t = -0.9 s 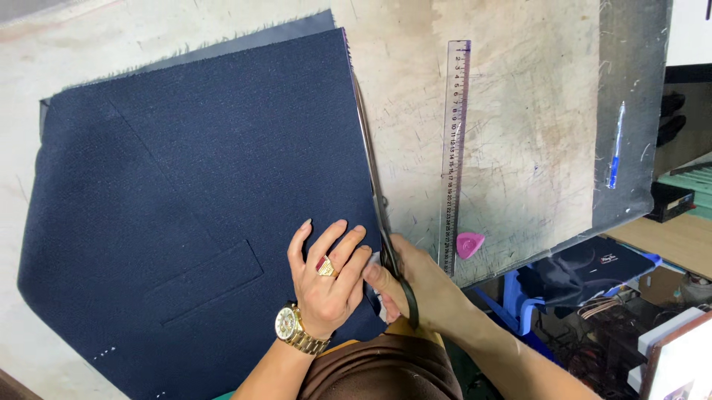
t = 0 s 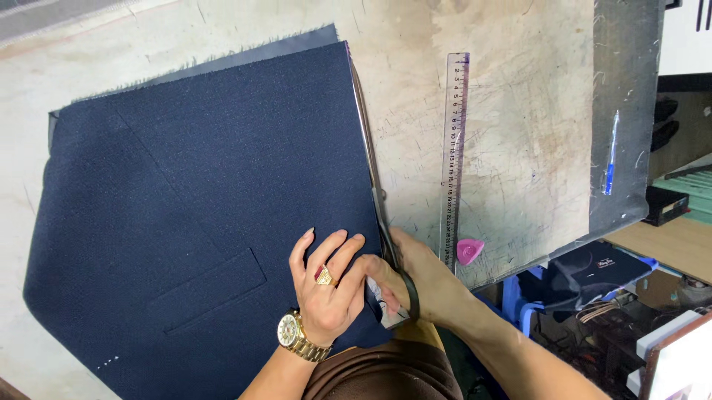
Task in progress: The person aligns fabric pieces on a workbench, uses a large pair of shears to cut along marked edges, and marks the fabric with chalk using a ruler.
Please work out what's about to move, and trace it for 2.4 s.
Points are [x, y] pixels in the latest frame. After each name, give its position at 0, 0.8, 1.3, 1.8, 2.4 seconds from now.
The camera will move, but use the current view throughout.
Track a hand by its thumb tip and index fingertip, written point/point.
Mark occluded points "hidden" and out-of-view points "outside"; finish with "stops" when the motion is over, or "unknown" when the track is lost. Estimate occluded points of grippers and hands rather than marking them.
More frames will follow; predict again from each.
large tailor's shears: [378, 203] [376, 190] [377, 185] [376, 181] [538, 139]
left hand: [361, 263]/[368, 259] [357, 264]/[365, 261] [363, 264]/[366, 261] [363, 270]/[366, 264] [384, 225]/[379, 209]
right hand: [360, 259]/[375, 268] [352, 242]/[365, 251] [357, 241]/[369, 248] [354, 236]/[366, 241] [521, 196]/[528, 182]

